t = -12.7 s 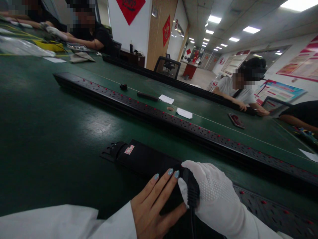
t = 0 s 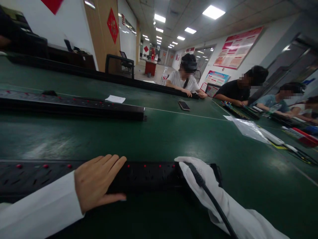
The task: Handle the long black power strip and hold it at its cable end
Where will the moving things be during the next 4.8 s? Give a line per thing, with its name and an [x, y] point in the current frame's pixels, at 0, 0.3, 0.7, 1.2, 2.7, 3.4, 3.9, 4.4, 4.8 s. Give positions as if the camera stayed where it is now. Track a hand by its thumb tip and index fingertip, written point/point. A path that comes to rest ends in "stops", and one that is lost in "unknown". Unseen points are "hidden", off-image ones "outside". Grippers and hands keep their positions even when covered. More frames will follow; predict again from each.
long black power strip: [89, 179] [63, 182] [47, 184] [47, 181] [73, 178] [73, 179] [72, 179] [68, 180] [67, 180]
black plug with cable: [191, 173] [170, 174] [166, 178] stops
left hand: [127, 193]/[125, 160] [109, 195]/[110, 160] [144, 183]/[144, 153] [152, 192]/[157, 174] [143, 202]/[153, 190] [144, 205]/[152, 189] [145, 206]/[152, 189] [149, 218]/[153, 189] [145, 202]/[154, 188]
right hand: [183, 164]/[178, 160] [161, 167]/[164, 167] [156, 170]/[166, 153] [159, 172]/[164, 152] [165, 180]/[164, 158] [159, 172]/[160, 172] [160, 173]/[161, 172] [159, 172]/[159, 170] [159, 172]/[160, 170]

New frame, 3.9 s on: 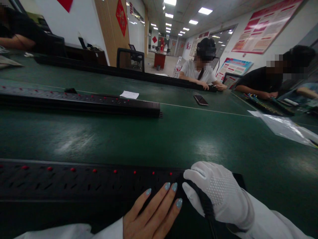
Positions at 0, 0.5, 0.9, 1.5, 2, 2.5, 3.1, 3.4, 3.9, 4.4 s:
long black power strip: [97, 184] [94, 185] [92, 184] [92, 185] [94, 185] [94, 185] [82, 189] [87, 183] [88, 175] [83, 166]
black plug with cable: [197, 191] [197, 191] [197, 190] [197, 190] [197, 191] [196, 189] [199, 190] [198, 186] [194, 179] [192, 173]
left hand: [172, 217]/[180, 200] [179, 234]/[180, 200] [172, 214]/[182, 200] [179, 229]/[181, 199] [176, 227]/[182, 200] [171, 216]/[182, 198] [160, 223]/[177, 205] [157, 219]/[175, 204] [156, 212]/[173, 200] [156, 202]/[172, 186]
right hand: [189, 182]/[188, 181] [187, 182]/[186, 178] [187, 182]/[187, 179] [187, 183]/[187, 180] [187, 182]/[185, 177] [188, 182]/[186, 178] [187, 199]/[180, 166] [184, 200]/[176, 164] [180, 191]/[174, 160] [176, 181]/[170, 157]

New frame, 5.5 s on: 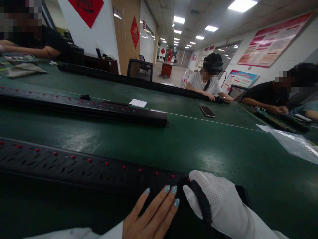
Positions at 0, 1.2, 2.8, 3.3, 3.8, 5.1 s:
left hand: [170, 217]/[178, 201] [174, 229]/[178, 203] [170, 216]/[178, 200] unknown

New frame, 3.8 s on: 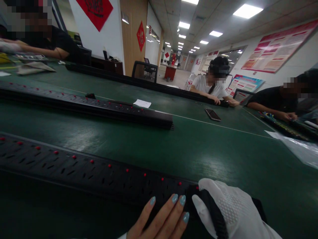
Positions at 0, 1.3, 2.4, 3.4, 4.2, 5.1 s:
long black power strip: [107, 179] [104, 178] [103, 178] [103, 178] [102, 180] [80, 176]
black plug with cable: [205, 200] [205, 201] [205, 202] [205, 202] [204, 197] [197, 197]
left hand: [177, 226]/[185, 212] [178, 236]/[187, 215] [179, 237]/[187, 215] [180, 237]/[186, 216] outside/[187, 216] outside/[186, 217]
right hand: [198, 191]/[201, 189] [195, 196]/[201, 195] [195, 196]/[202, 195] [196, 195]/[202, 195] [197, 196]/[204, 195] [183, 184]/[186, 186]

